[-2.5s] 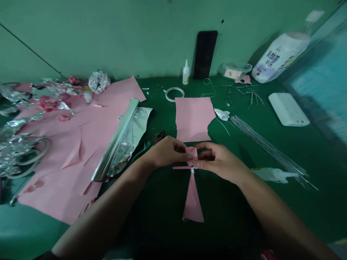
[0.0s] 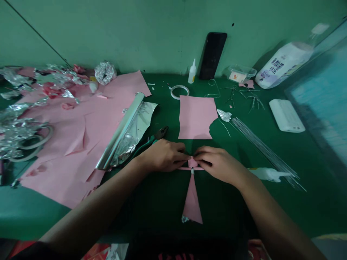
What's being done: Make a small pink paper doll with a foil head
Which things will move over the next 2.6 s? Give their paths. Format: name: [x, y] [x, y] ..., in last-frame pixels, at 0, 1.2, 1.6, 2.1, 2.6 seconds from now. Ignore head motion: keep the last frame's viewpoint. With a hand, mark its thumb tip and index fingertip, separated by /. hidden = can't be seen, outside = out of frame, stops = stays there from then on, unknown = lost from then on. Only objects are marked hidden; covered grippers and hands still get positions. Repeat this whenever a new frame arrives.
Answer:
left hand: [184, 160]/[190, 160] [185, 165]/[186, 166] [191, 162]/[190, 161] [189, 160]/[190, 160] [192, 163]/[191, 160]
right hand: [198, 160]/[191, 163] [202, 163]/[191, 162] [198, 163]/[191, 163] [195, 162]/[193, 163] [195, 163]/[200, 158]

